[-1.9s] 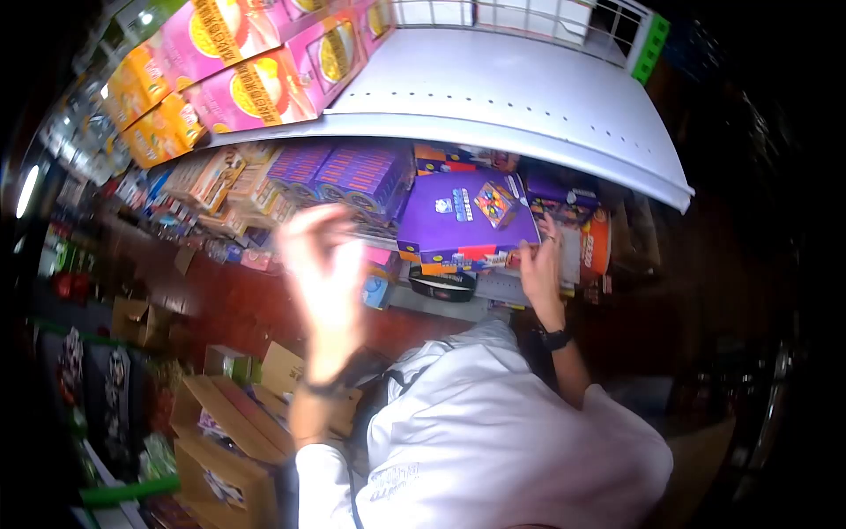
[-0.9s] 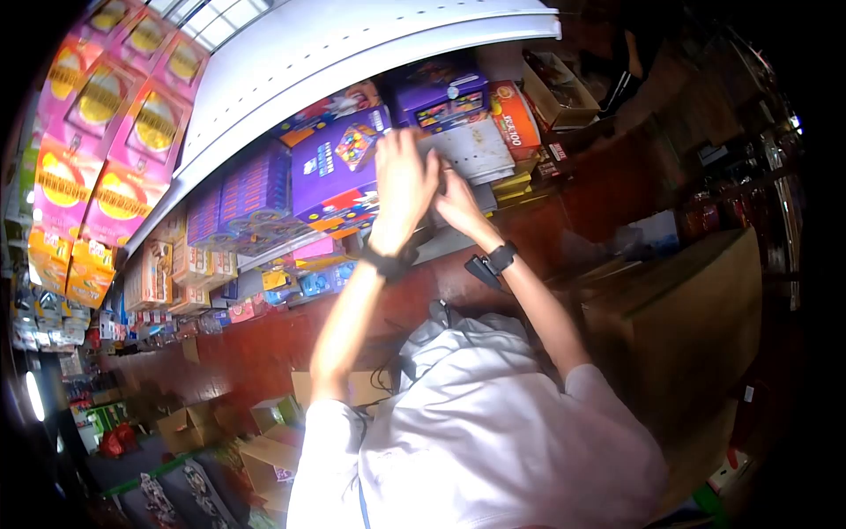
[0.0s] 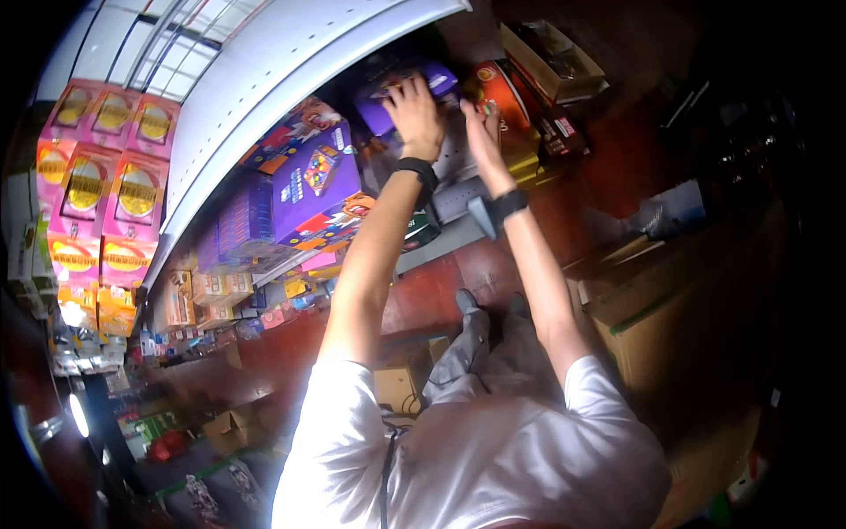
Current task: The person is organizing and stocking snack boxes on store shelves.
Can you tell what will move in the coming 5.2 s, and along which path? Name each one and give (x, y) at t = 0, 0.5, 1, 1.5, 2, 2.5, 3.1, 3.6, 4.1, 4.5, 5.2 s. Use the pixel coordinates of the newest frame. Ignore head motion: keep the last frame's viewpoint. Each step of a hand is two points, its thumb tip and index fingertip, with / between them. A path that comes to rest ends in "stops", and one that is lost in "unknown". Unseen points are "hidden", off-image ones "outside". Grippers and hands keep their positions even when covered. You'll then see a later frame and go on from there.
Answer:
purple candy display box: (319, 183) (319, 183) (319, 183) (319, 183) (350, 193) (421, 150) stops
purple candy display box: (403, 90) (415, 85) (390, 93) (388, 99) (388, 99) (388, 99) (412, 83) (397, 88) stops
purple candy display box: (287, 131) (287, 131) (287, 131) (287, 131) (287, 131) (287, 131) (287, 131) (287, 131) (287, 131) (296, 130) (315, 188)
left hand: (448, 105)/(415, 73) (409, 93)/(434, 99) (413, 64)/(430, 73) (301, 232)/(279, 244) (341, 234)/(321, 242) (429, 188)/(388, 194) (404, 100)/(397, 60) (347, 205)/(314, 197) (276, 193)/(252, 195) (257, 134)/(228, 142) (322, 228)/(278, 247)
right hand: (463, 101)/(488, 104) (451, 58)/(450, 65) (433, 62)/(439, 43) (356, 178)/(373, 145) (423, 197)/(427, 168) (487, 147)/(485, 132) (458, 72)/(470, 52) (425, 117)/(429, 92) (357, 129)/(359, 106) (301, 115)/(306, 108) (360, 202)/(374, 187)

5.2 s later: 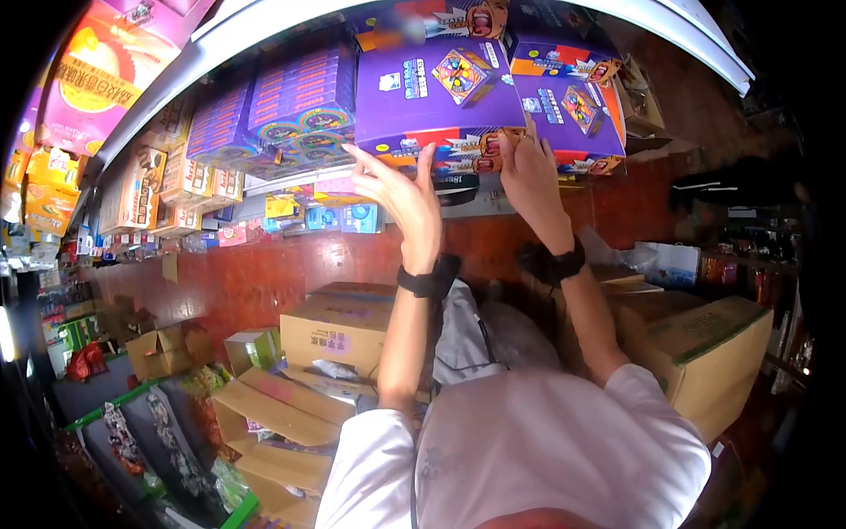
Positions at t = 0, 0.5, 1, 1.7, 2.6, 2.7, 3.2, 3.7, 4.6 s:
orange brittle snack box: (140, 189) (140, 189) (140, 189) (140, 189) (140, 189) (140, 189) (140, 183) (136, 212) (139, 192)
left hand: (431, 149)/(351, 150) (436, 177)/(349, 154) (427, 284)/(397, 259) (251, 140)/(190, 133) (186, 192)/(163, 203) (158, 218)/(147, 229) (106, 223)/(110, 232) (107, 244)/(114, 251) (102, 221)/(115, 231)
right hand: (499, 141)/(510, 133) (522, 149)/(549, 129) (493, 240)/(495, 218) (283, 124)/(281, 78) (295, 130)/(265, 90) (296, 131)/(263, 91) (198, 207)/(177, 197) (171, 211)/(159, 186) (132, 225)/(113, 198)

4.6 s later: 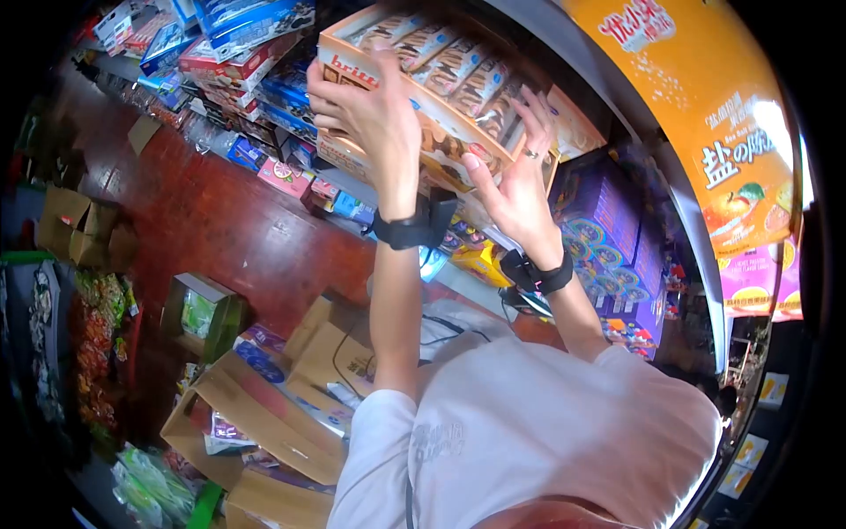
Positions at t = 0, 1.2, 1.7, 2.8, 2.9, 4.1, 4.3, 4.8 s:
orange brittle snack box: (436, 93) (452, 64) (419, 92) (389, 66) stops
blue cookie snack box: (251, 20) (251, 20) (251, 20) (251, 20) (251, 20) (244, 15) (216, 35) (256, 59)
left hand: (386, 45)/(321, 72) outside/(287, 14) (318, 51)/(272, 66) (494, 240)/(495, 205) (486, 240)/(489, 208) outside outside (223, 27)/(243, 28)
right hand: (465, 157)/(516, 99) (442, 96)/(539, 52) (439, 150)/(488, 96) (491, 184)/(547, 143) (486, 185)/(543, 139) (182, 40)/outside (177, 44)/(229, 3) (183, 103)/(237, 56)

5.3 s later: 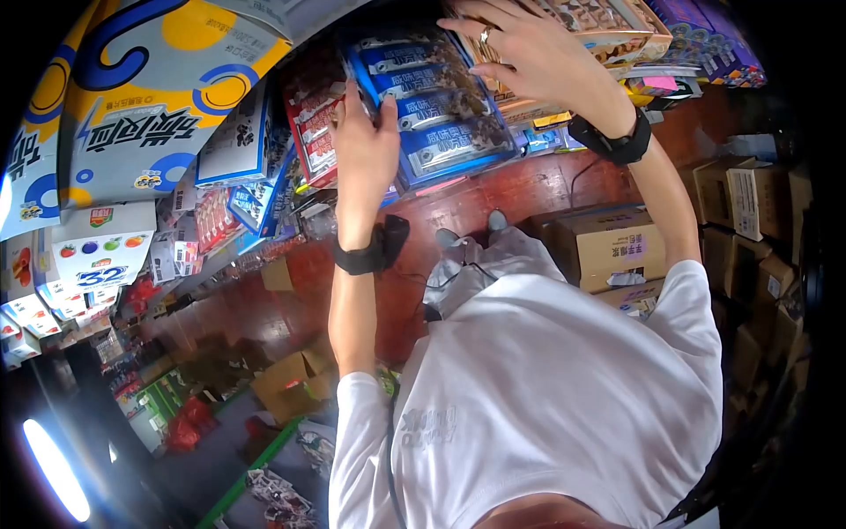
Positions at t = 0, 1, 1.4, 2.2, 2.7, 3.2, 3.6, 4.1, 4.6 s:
blue cookie snack box: (434, 106) (416, 88) (405, 68) (407, 69) (399, 73) stops
blue and white cookie snack box: (235, 143) (235, 143) (235, 143) (235, 143) (235, 143) (235, 143) (235, 143) (229, 148) (244, 186)
left hand: (380, 102)/(351, 83) (414, 146)/(422, 144) (424, 110)/(450, 112) (342, 304)/(317, 255) (287, 273)/(260, 253) (281, 278)/(257, 259) (261, 296)/(238, 277) (227, 170)/(221, 190) (268, 217)/(248, 214)
right hand: (480, 62)/(457, 16) (471, 152)/(429, 122) (451, 96)/(405, 69) (424, 120)/(405, 74) (441, 236)/(446, 205) (428, 248)/(420, 248) (416, 206)/(413, 202) (295, 231)/(269, 226) (233, 195)/(246, 187)

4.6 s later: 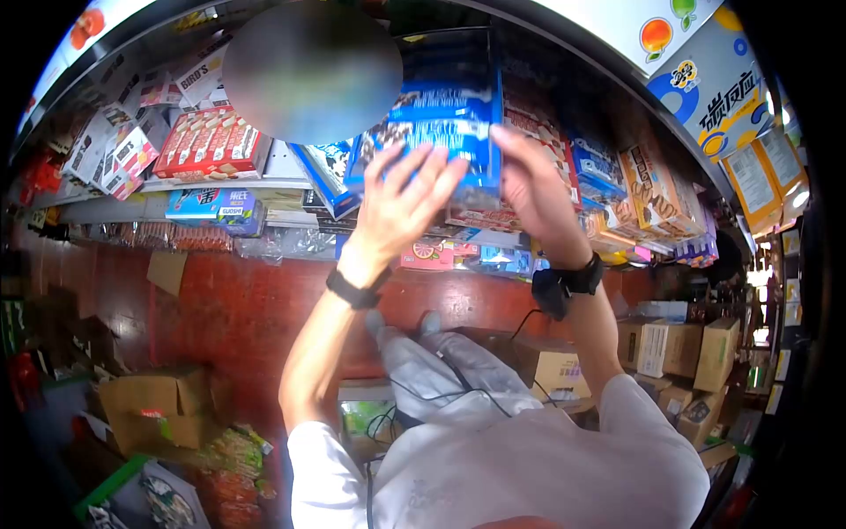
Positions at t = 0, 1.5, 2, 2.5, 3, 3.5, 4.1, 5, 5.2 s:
blue and white cookie snack box: (436, 126) (623, 146) (622, 156) (622, 156) (622, 156) (622, 156) (622, 156) (622, 156) hidden
blue milk crisp snack box: (328, 169) (328, 169) (363, 143) (439, 125) (538, 147) (545, 137) (544, 132) (554, 139) (554, 139)
lime green snack box: (435, 182) (435, 182) (435, 182) (435, 182) (435, 182) (414, 141) (412, 116) (394, 131) (394, 131)
green and white BIRD'S box: (286, 51) (286, 51) (286, 51) (286, 51) (286, 51) (286, 51) (286, 51) (265, 48) (233, 100)
left hand: (434, 188)/(463, 164) (626, 178)/(645, 159) (344, 152)/(330, 155) (504, 167)/(426, 154) (573, 190)/(525, 136) (440, 198)/(400, 155) (400, 118)/(341, 89) (263, 60)/(242, 64) (256, 128)/(195, 123)
right hand: (501, 129)/(471, 132) (616, 191)/(644, 163) (525, 222)/(552, 161) (562, 218)/(595, 180) (605, 188)/(637, 151) (534, 199)/(542, 141) (519, 190)/(519, 127) (359, 142)/(364, 125) (234, 100)/(265, 94)

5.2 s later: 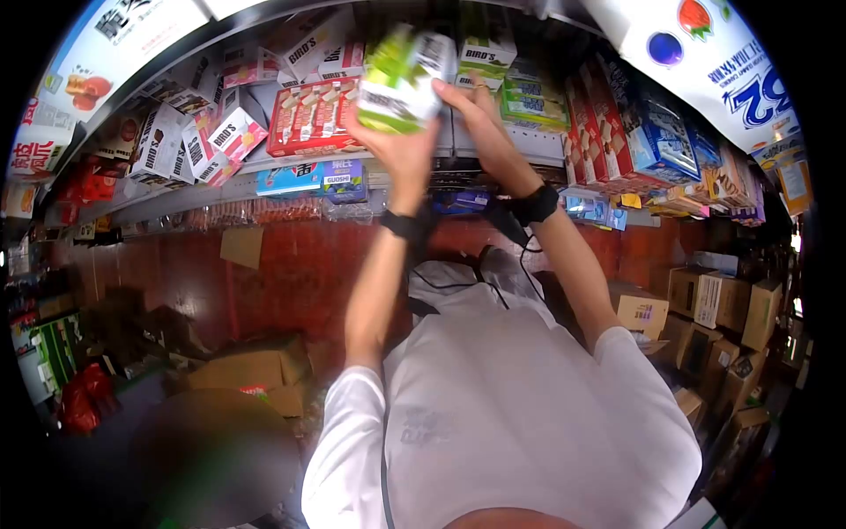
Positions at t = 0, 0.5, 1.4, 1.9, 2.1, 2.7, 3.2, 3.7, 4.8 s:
green and white BIRD'S box: (403, 79) (422, 91) (387, 134) (456, 35) (444, 35) (426, 28) (411, 33) (407, 24) (407, 24)
pink and white BIRD'S box: (315, 46) (315, 46) (315, 46) (315, 46) (315, 46) (315, 46) (326, 38) (424, 40) (404, 29)
left hand: (434, 108)/(357, 100) (435, 149)/(430, 124) (368, 143)/(361, 106) (469, 70)/(414, 36) (454, 77)/(402, 38) (452, 59)/(419, 43) (328, 42)/(311, 28) (405, 53)/(393, 40) (396, 39)/(359, 29)
right hand: (435, 85)/(444, 77) (456, 122)/(475, 108) (463, 99)/(440, 61) (507, 41)/(521, 30) (492, 49)/(511, 35) (462, 67)/(489, 27) (452, 57)/(493, 20) (438, 56)/(471, 38) (439, 53)/(473, 36)

